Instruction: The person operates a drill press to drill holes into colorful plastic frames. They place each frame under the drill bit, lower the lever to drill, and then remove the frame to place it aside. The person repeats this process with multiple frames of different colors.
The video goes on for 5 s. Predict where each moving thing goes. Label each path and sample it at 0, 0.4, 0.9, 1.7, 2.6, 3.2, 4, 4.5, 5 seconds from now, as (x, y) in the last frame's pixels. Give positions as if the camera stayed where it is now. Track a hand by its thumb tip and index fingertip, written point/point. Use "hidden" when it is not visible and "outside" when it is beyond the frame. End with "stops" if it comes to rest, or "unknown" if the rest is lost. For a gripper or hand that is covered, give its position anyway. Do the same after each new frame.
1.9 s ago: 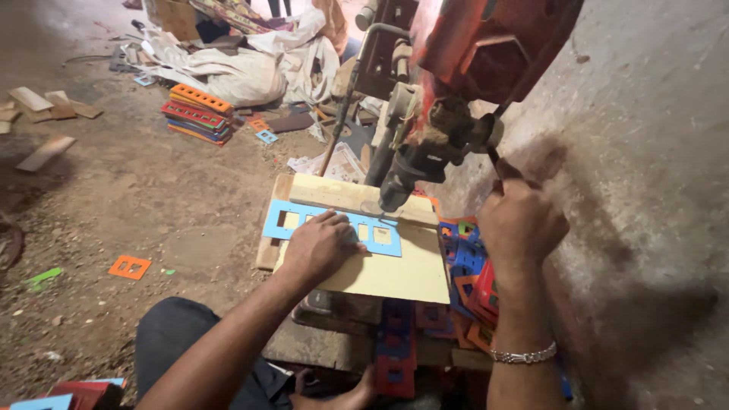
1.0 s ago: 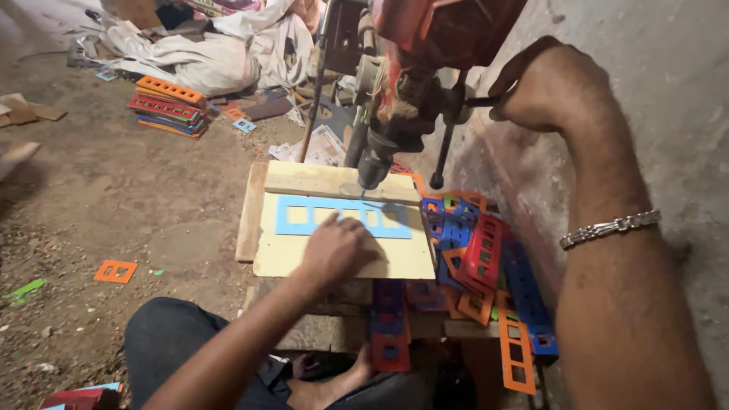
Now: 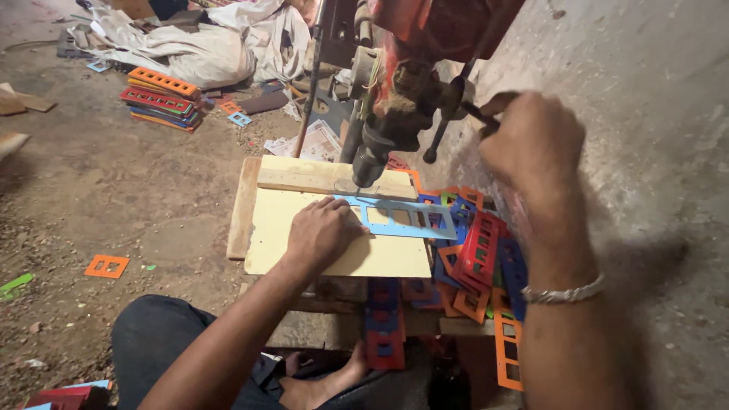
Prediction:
light blue plastic frame: (390, 218) (391, 217) (393, 217) (292, 323) (279, 228) (304, 209) (306, 209) (307, 210) (356, 214)
left hand: (365, 230)/(347, 218) (365, 231)/(346, 213) (366, 231)/(347, 215) (259, 318)/(265, 313) (321, 255)/(314, 230) (341, 227)/(335, 223) (342, 226)/(332, 216) (332, 239)/(308, 221) (351, 237)/(340, 217)
right hand: (491, 130)/(488, 111) (479, 158)/(478, 148) (479, 142)/(477, 135) (509, 105)/(489, 90) (512, 107)/(492, 90) (507, 118)/(497, 100) (473, 154)/(471, 137) (495, 102)/(509, 85) (491, 107)/(496, 86)

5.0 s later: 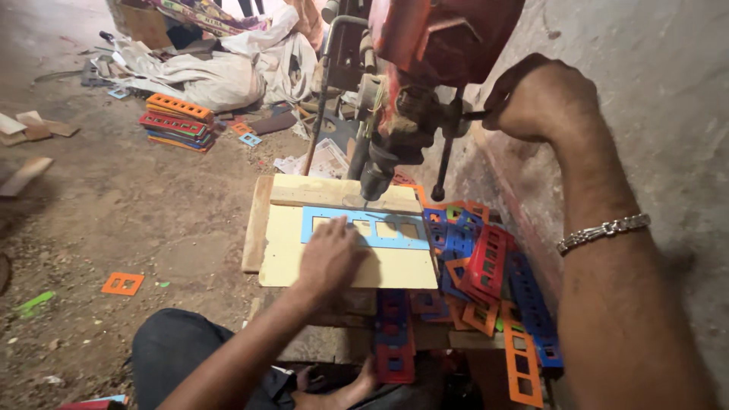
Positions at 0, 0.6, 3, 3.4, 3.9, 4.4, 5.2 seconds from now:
light blue plastic frame: (364, 229) (396, 230) (467, 259) stops
light blue plastic frame: hidden hidden outside outside (211, 253) (317, 219) (316, 217)
drill press feed lever: (474, 116) (478, 121) hidden hidden hidden hidden (480, 132)
left hand: (361, 251)/(350, 231) (365, 243)/(352, 239) (97, 399)/(38, 390) outside (237, 306)/(205, 238) (349, 237)/(336, 225) (343, 235)/(333, 232)

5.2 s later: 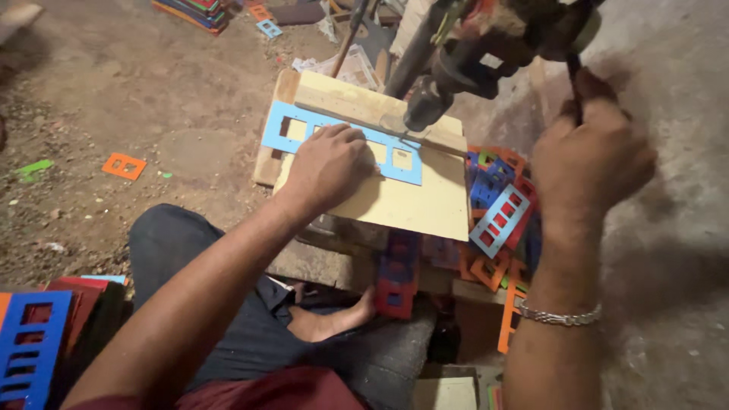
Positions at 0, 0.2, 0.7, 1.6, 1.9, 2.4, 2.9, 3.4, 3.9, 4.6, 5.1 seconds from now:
light blue plastic frame: (342, 143) (342, 144) (356, 149) (431, 168) (434, 167) (433, 167) (433, 170) (363, 300) (261, 136) (298, 130) (342, 143)
drill press feed lever: (574, 68) (573, 67) (595, 37) (595, 41) (580, 60) (572, 67) (593, 36) (585, 36) (586, 35) (584, 36) (585, 46)
left hand: (369, 170)/(358, 164) (373, 170)/(359, 157) (377, 182)/(353, 153) (397, 175)/(383, 164) (400, 177)/(383, 165) (400, 177)/(382, 163) (397, 190)/(385, 181) (309, 271)/(317, 262) (324, 200)/(348, 165) (349, 162)/(336, 148) (390, 173)/(373, 151)
right hand: (581, 107)/(583, 81) (578, 105)/(582, 81) (602, 37)/(625, 31) (612, 66)/(637, 41) (594, 99)/(600, 94) (574, 109)/(578, 83) (611, 60)/(630, 32) (606, 54)/(621, 29) (598, 55)/(615, 29) (607, 51)/(620, 28) (605, 65)/(608, 44)

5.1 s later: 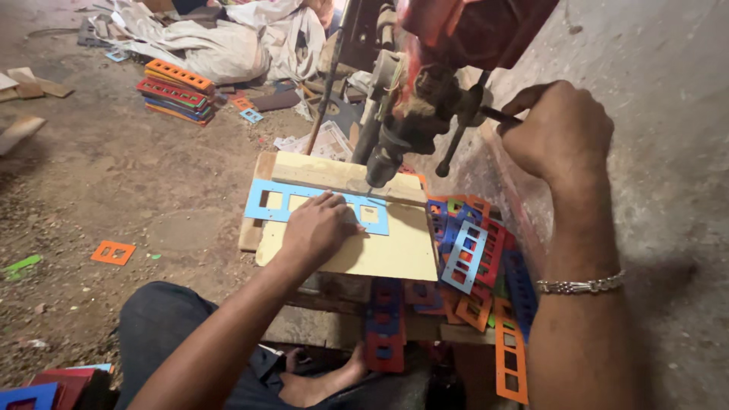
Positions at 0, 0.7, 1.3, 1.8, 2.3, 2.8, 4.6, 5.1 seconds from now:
light blue plastic frame: (317, 208) (320, 207) (320, 208) (368, 216) (394, 219) (402, 220) (511, 275) (511, 275)
dark blue plastic frame: (27, 399) (27, 399) (27, 399) (27, 399) (27, 399) (27, 399) outside outside
drill press feed lever: (494, 114) (483, 128) (497, 111) (498, 107) (498, 110) (485, 128) hidden hidden
left hand: (361, 230)/(345, 212) (363, 230)/(348, 217) (363, 231)/(344, 211) (356, 236)/(345, 214) (361, 229)/(352, 228) (365, 228)/(357, 228) (130, 370)/(102, 359) outside
right hand: (512, 127)/(511, 111) (491, 159)/(490, 144) (509, 131)/(511, 112) (515, 122)/(519, 98) (521, 122)/(515, 100) (496, 158)/(497, 153) unknown

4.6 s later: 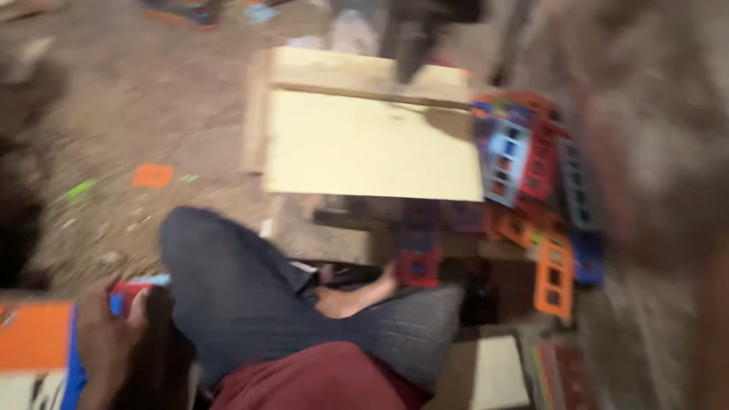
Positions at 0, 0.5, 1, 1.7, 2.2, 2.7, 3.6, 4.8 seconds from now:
dark blue plastic frame: (97, 336) (35, 370) (200, 151) (309, 113) (305, 109) (302, 109) (343, 113) (421, 117)
left hand: (174, 284)/(148, 274) (125, 325)/(46, 319) (266, 193)/(250, 135) (372, 137)/(360, 123) (373, 136)/(360, 124) (369, 136)/(359, 118) (365, 144)/(358, 116) (396, 138)/(378, 123)

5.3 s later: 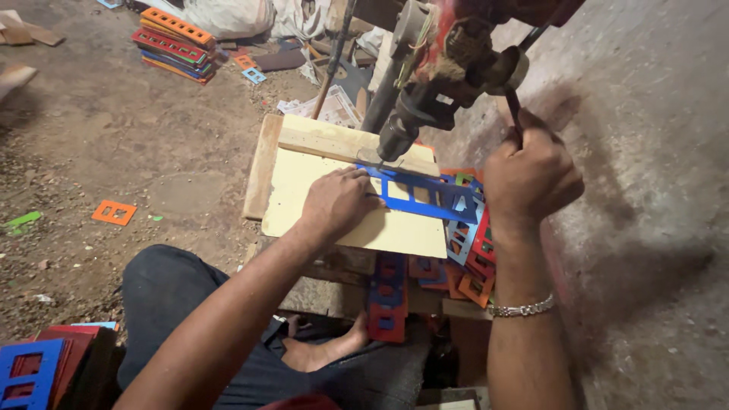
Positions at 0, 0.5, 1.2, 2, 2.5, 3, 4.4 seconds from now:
dark blue plastic frame: (415, 194) (416, 198) (353, 186) (281, 173) (327, 174) (327, 174) (356, 182)
drill press feed lever: (513, 105) (533, 72) (529, 72) (528, 73) (531, 77) (516, 96) (529, 74)
left hand: (383, 203)/(365, 190) (381, 214)/(369, 206) (237, 249)/(235, 238) (328, 204)/(313, 182) (370, 199)/(360, 189) (371, 199)/(359, 192) (322, 195)/(317, 184)
right hand: (521, 132)/(520, 116) (559, 88)/(564, 65) (553, 92)/(557, 68) (549, 91)/(553, 69) (558, 94)/(556, 68) (527, 125)/(525, 120) (550, 87)/(551, 65)

